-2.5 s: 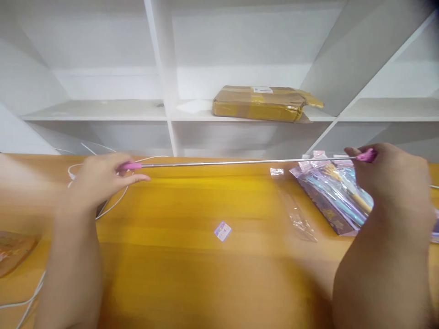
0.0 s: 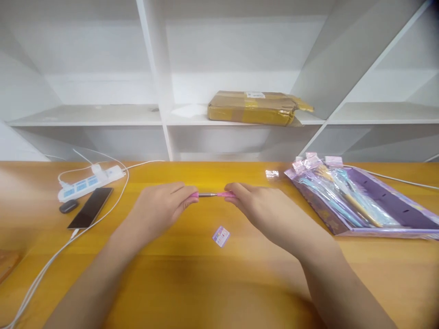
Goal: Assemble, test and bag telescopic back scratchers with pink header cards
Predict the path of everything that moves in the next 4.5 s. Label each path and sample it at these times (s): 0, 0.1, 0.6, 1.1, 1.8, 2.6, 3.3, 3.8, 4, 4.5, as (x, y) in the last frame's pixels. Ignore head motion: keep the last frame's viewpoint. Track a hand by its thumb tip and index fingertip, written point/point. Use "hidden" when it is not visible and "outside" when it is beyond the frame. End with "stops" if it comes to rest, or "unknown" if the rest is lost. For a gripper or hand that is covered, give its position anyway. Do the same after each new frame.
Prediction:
pink telescopic back scratcher: (206, 195) (207, 195) (206, 194) (204, 179) (222, 156) (225, 152) (226, 154) (202, 190) (200, 190) (207, 199)
left hand: (196, 199)/(192, 196) (197, 198)/(192, 199) (187, 198)/(200, 192) (165, 182)/(178, 180) (113, 163)/(124, 159) (108, 164)/(119, 157) (114, 163)/(120, 164) (187, 191)/(191, 190) (187, 193)/(188, 192) (200, 201)/(199, 201)
right hand: (228, 199)/(240, 206) (228, 197)/(239, 204) (229, 195)/(227, 198) (244, 178)/(239, 181) (328, 158)/(316, 154) (340, 149)/(326, 143) (343, 150)/(327, 150) (233, 189)/(224, 190) (226, 193)/(219, 193) (224, 199)/(223, 204)

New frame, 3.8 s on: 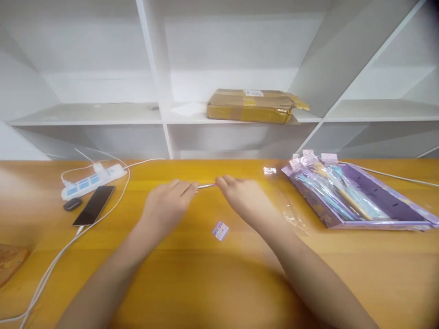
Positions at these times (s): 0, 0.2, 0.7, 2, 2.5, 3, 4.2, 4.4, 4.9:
pink telescopic back scratcher: (203, 186) (201, 187) (208, 196) (203, 191) (201, 183) (207, 181) (211, 194) stops
clear plastic sleeve: (285, 201) (285, 201) (285, 201) (285, 201) (285, 201) (195, 176) (165, 182) (166, 184) (167, 180)
left hand: (189, 187)/(193, 187) (189, 190)/(190, 189) (201, 197)/(200, 197) (196, 196)/(198, 197) (192, 197)/(200, 197) (209, 205)/(210, 201) (185, 185)/(184, 188) stops
right hand: (233, 185)/(224, 187) (226, 189)/(219, 189) (225, 196)/(223, 200) (236, 202)/(232, 201) (279, 197)/(284, 200) (202, 194)/(208, 187) (217, 199)/(214, 198) (217, 198)/(212, 199) (214, 199)/(212, 201)

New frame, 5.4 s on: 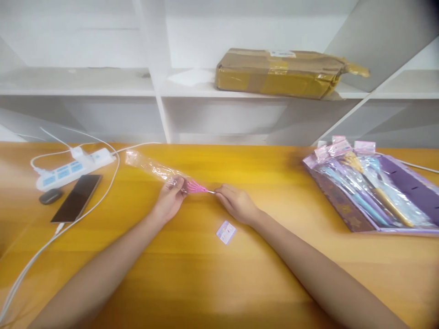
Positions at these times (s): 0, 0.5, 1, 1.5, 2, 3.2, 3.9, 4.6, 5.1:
pink telescopic back scratcher: (211, 192) (214, 191) (197, 186) (193, 184) (186, 181) (185, 175) (193, 178) (194, 182) (190, 187)
clear plastic sleeve: (160, 172) (168, 170) (156, 168) (157, 168) (154, 169) (179, 172) (187, 175) (187, 177) (184, 183)
left hand: (184, 179)/(182, 181) (194, 184)/(192, 183) (188, 182)/(186, 184) (192, 184)/(190, 184) (184, 179)/(183, 182) (204, 195)/(201, 200) (206, 198)/(209, 208) (212, 206)/(211, 213) (212, 207)/(210, 218)
right hand: (218, 195)/(216, 198) (217, 192)/(215, 182) (214, 194)/(214, 182) (214, 197)/(210, 187) (214, 197)/(214, 202) (209, 210)/(209, 206) (210, 210)/(209, 208) (210, 203)/(215, 206) (210, 205)/(214, 202)

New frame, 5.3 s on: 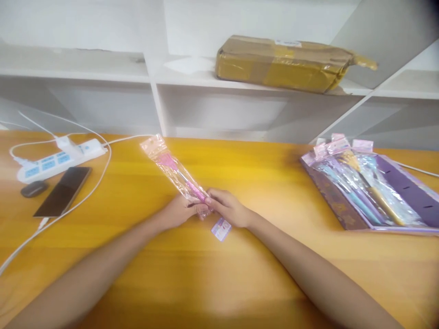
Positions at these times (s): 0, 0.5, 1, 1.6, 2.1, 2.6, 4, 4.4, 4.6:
pink telescopic back scratcher: (187, 180) (192, 183) (191, 184) (191, 180) (186, 184) (170, 214) (181, 243) stops
clear plastic sleeve: (178, 175) (187, 177) (186, 179) (185, 175) (184, 179) (169, 212) (180, 243) stops
small pink header card: (222, 228) (222, 228) (222, 228) (222, 228) (222, 228) (225, 225) (236, 204) (219, 188) (219, 203)
left hand: (208, 206)/(207, 214) (207, 203)/(208, 214) (209, 206)/(204, 218) (207, 210)/(208, 213) (181, 172)/(181, 175) (180, 176)/(182, 177) (200, 192)/(196, 178) (199, 191)/(199, 187) (200, 192)/(199, 189)
right hand: (206, 200)/(207, 207) (210, 196)/(207, 211) (207, 198)/(205, 211) (209, 199)/(208, 210) (206, 201)/(213, 205) (215, 234)/(222, 216) (234, 206)/(240, 202) (218, 185)/(216, 184) (213, 202)/(210, 197)

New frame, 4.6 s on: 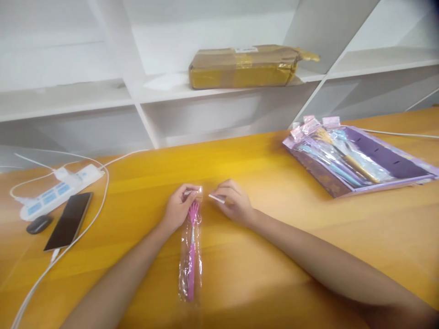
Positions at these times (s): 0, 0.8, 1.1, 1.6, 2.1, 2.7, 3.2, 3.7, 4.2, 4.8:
pink telescopic back scratcher: (192, 247) (188, 264) (193, 268) (197, 254) (196, 245) (193, 265) (192, 265) stops
clear plastic sleeve: (191, 247) (188, 263) (193, 268) (197, 253) (195, 249) (192, 264) (190, 265) (190, 265) stops
small pink header card: (217, 198) (205, 213) (208, 204) (221, 177) (219, 177) (214, 179) (204, 192) (200, 198) (198, 202) (196, 203)
left hand: (198, 192)/(197, 190) (195, 191)/(196, 191) (196, 194)/(202, 193) (206, 202)/(205, 191) (196, 197)/(203, 182) (203, 197)/(203, 194) (199, 190)/(197, 194) (198, 190)/(194, 195) stops
right hand: (212, 198)/(209, 195) (205, 212)/(207, 214) (206, 208)/(206, 208) (218, 179)/(220, 173) (223, 175)/(220, 176) (219, 183)/(220, 182) (208, 192)/(209, 189) (208, 198)/(202, 196) (208, 203)/(199, 200) (209, 204)/(201, 204)

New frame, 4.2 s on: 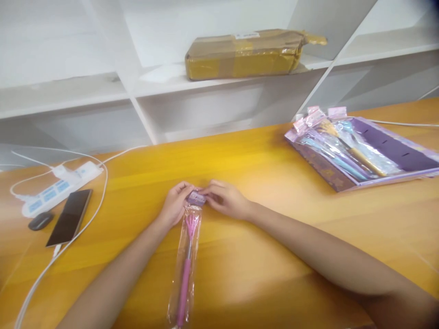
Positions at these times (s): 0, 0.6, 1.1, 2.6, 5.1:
pink telescopic back scratcher: (187, 261) (187, 260) (195, 244) (205, 219) hidden
clear plastic sleeve: (186, 260) (185, 259) (194, 248) (207, 223) hidden
small pink header card: (196, 198) (195, 199) (206, 189) (182, 178) hidden
bunch of bagged back scratchers: (342, 147) (342, 147) (342, 147) (342, 147) (328, 130)
left hand: (197, 186)/(193, 191) (195, 184)/(193, 189) (205, 195)/(205, 186) (184, 181)/(185, 177) (193, 194)/(198, 186)
right hand: (207, 199)/(198, 196) (208, 200)/(200, 200) (214, 179)/(215, 181) (201, 207)/(206, 199) (330, 159)/(358, 147)

